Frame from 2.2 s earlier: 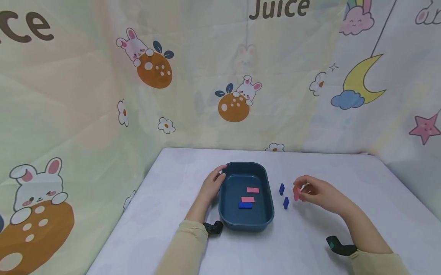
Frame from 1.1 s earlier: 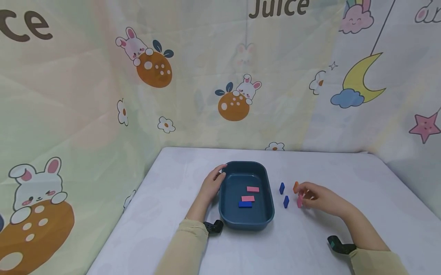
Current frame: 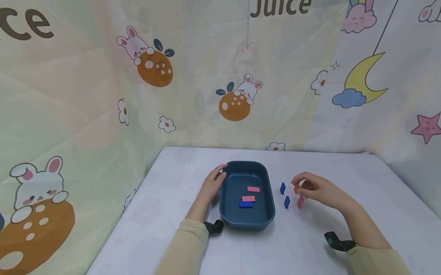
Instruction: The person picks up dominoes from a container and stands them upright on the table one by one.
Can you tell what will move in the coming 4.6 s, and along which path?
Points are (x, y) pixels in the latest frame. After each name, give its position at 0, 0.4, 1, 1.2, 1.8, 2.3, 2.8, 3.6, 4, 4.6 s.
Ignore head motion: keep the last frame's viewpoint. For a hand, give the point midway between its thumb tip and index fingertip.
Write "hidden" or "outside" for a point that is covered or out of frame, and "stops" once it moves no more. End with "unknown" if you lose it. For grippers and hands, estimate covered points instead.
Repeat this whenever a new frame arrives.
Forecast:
pink domino: (249, 199) (249, 199) (249, 199) (247, 199) hidden hidden (235, 184) (235, 182) (239, 176) (282, 176)
right hand: (296, 189) (270, 179) (239, 184) (236, 190) (233, 186) (234, 187) (235, 189) (235, 179) (241, 174) (285, 176)

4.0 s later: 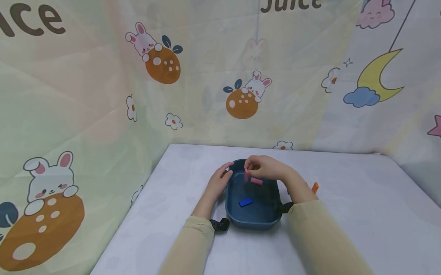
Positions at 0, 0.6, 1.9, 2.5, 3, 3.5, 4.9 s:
pink domino: (246, 175) (290, 176) (320, 201) stops
right hand: (248, 173) (294, 176) (325, 200) (325, 196) (301, 182) (255, 185) (243, 203)

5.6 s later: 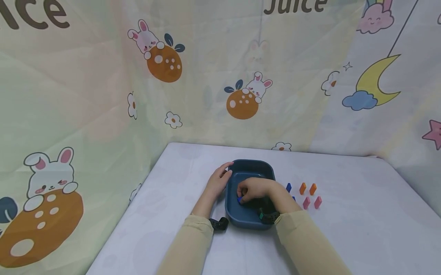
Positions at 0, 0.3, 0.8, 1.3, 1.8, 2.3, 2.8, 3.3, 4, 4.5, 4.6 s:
blue domino: (240, 199) (240, 194) (252, 181) (297, 174) (328, 182) (327, 187) (325, 189) stops
right hand: (242, 201) (241, 196) (253, 182) (300, 174) (334, 182) (331, 187) (328, 190) (329, 185) (299, 175) (261, 171) (258, 172)

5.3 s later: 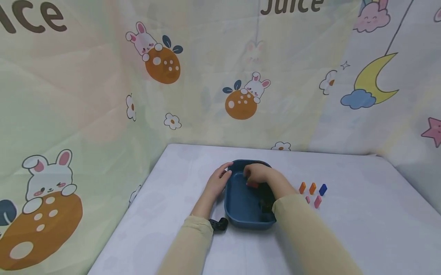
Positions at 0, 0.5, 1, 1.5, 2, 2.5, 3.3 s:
pink domino: (252, 184) (246, 182) (245, 178) (260, 167) (308, 177) (333, 193) (333, 201)
right hand: (247, 180) (244, 184) (243, 179) (259, 169) (307, 173) (336, 190) (336, 197)

